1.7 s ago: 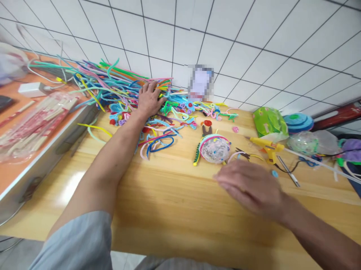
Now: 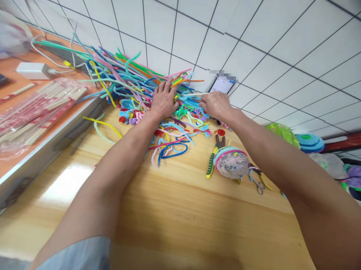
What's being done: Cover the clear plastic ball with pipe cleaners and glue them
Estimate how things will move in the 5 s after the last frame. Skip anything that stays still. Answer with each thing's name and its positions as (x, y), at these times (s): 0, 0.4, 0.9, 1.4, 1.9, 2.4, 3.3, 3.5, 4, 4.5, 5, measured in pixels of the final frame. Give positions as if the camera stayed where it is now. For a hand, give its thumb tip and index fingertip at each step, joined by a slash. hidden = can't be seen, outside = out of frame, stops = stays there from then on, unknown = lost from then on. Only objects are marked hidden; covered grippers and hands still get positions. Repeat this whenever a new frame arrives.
long blue pipe cleaner: hidden hidden (245, 118) (251, 169) (246, 213) (263, 253) (252, 231) (254, 219) outside (321, 168) (323, 165)
short blue pipe cleaner piece: hidden hidden hidden (247, 159) (247, 159) (244, 158) (264, 164) stops
left hand: (181, 101)/(178, 85) (180, 102)/(179, 84) (177, 101)/(178, 92) (196, 59)/(189, 66) (254, 242)/(221, 236) outside/(235, 261) (264, 247)/(235, 244) (273, 237)/(245, 232) unknown
right hand: (202, 103)/(203, 104) (206, 105)/(205, 107) (272, 124)/(261, 128) (307, 202)/(296, 200) (285, 223)/(277, 222) (249, 160)/(243, 159) (280, 199)/(259, 190) (273, 230)/(253, 214) outside/(342, 168) (349, 191)/(320, 169) outside/(329, 162)

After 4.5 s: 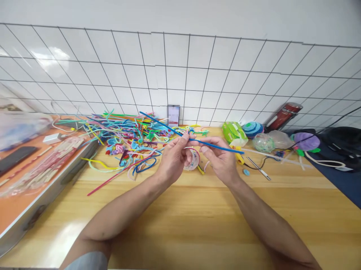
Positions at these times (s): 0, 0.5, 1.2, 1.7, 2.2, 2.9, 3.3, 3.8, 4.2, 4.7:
long blue pipe cleaner: (191, 140) (199, 138) (205, 150) (202, 149) (200, 150) (205, 146) (215, 145) (218, 149) (217, 152) (217, 153)
left hand: (194, 133)/(196, 140) (192, 131)/(190, 139) (213, 154)/(203, 164) (204, 146)/(196, 158) (202, 145)/(194, 157) (209, 151)/(198, 162) (211, 155)/(206, 161) (212, 168)/(204, 172) (216, 174)/(205, 177) (217, 176)/(211, 175)
right hand: (201, 145)/(200, 141) (210, 140)/(210, 136) (203, 146)/(206, 151) (199, 152)/(203, 155) (196, 153)/(199, 153) (201, 151)/(200, 149) (216, 134)/(214, 141) (218, 138)/(214, 144) (214, 142)/(214, 149) (213, 141)/(217, 151)

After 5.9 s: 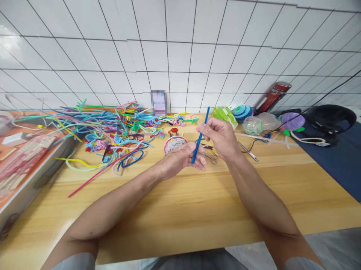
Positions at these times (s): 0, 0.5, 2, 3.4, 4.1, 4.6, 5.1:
long blue pipe cleaner: (200, 138) (208, 131) (204, 157) (191, 159) (192, 164) (187, 159) (193, 157)
yellow-handled pliers: (212, 149) (212, 149) (212, 149) (216, 154) (204, 183) (199, 174) (203, 165)
left hand: (199, 146)/(204, 154) (207, 158)/(203, 166) (207, 165)/(199, 173) (196, 166)/(193, 170) (203, 174)/(201, 177) (202, 169)/(192, 173) (194, 161)/(191, 166)
right hand: (198, 123)/(207, 135) (207, 112)/(212, 127) (205, 158)/(205, 165) (215, 155)/(220, 156) (195, 176)/(195, 179) (206, 177)/(193, 184) (200, 171)/(196, 168)

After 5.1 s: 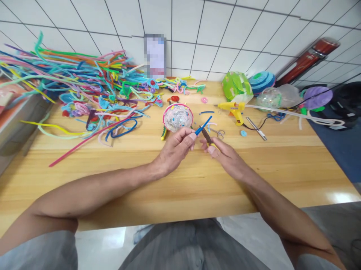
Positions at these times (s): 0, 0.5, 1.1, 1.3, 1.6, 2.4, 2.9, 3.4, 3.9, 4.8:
long blue pipe cleaner: (200, 130) (203, 135) (203, 138) (203, 138) (204, 141) (200, 136) (203, 142) (204, 144) (196, 145) (192, 159)
yellow-handled pliers: (209, 140) (208, 142) (208, 142) (208, 142) (209, 142) (222, 149) (243, 154) stops
left hand: (201, 134)/(195, 140) (205, 140)/(203, 145) (205, 142)/(202, 148) (205, 142)/(202, 148) (207, 145)/(203, 149) (203, 142)/(198, 146) (202, 148)/(196, 154) (204, 149)/(196, 156) (204, 148)/(196, 154) (204, 143)/(194, 145)
right hand: (206, 146)/(198, 143) (209, 143)/(201, 148) (207, 143)/(203, 152) (208, 143)/(203, 153) (209, 145)/(206, 157) (220, 151)/(218, 151) (205, 137)/(203, 138) (203, 138)/(204, 142) (198, 146)/(196, 150) (222, 130)/(221, 129)

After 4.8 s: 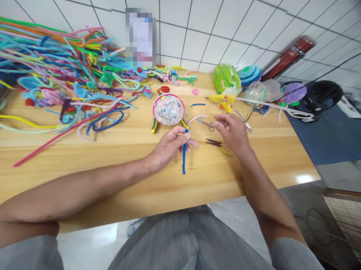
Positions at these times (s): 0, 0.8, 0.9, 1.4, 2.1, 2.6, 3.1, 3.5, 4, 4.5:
long blue pipe cleaner: (184, 151) (193, 134) (194, 136) (199, 143) (198, 136) (199, 145) (193, 145) (193, 144) (191, 140) (191, 145)
left hand: (196, 134)/(186, 136) (197, 133)/(182, 133) (197, 137)/(184, 136) (198, 153)/(196, 156) (200, 144)/(194, 147) (201, 146)/(195, 145) (200, 147)/(190, 143) (199, 145)/(189, 143) (199, 136)/(193, 141) (201, 141)/(194, 143)
right hand: (213, 122)/(212, 121) (208, 129)/(208, 128) (208, 129)/(208, 129) (203, 134)/(205, 131) (195, 138)/(200, 140) (198, 141)/(200, 142) (192, 144)/(196, 142) (189, 153)/(194, 141) (193, 142)/(195, 141) (199, 136)/(199, 140)

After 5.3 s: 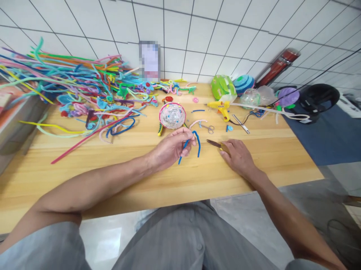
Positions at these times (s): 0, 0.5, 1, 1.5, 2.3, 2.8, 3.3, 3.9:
long blue pipe cleaner: (193, 137) (199, 132) (201, 136) (203, 141) (200, 142) (203, 140) (203, 146) (198, 145)
yellow-handled pliers: (221, 146) (226, 151) (211, 153) (206, 147) (205, 149) (204, 149) (206, 153) (208, 151)
left hand: (198, 135)/(191, 139) (202, 135)/(194, 140) (205, 144)/(196, 151) (207, 145)/(196, 154) (205, 146)/(198, 154) (203, 147)/(198, 156) (201, 152)/(198, 160) (199, 147)/(194, 157)
right hand: (222, 151)/(220, 144) (234, 151)/(220, 153) (220, 154)/(205, 159) (215, 149)/(204, 152) (212, 149)/(203, 156) (207, 151)/(203, 158) (209, 153)/(200, 162) (209, 153)/(199, 160)

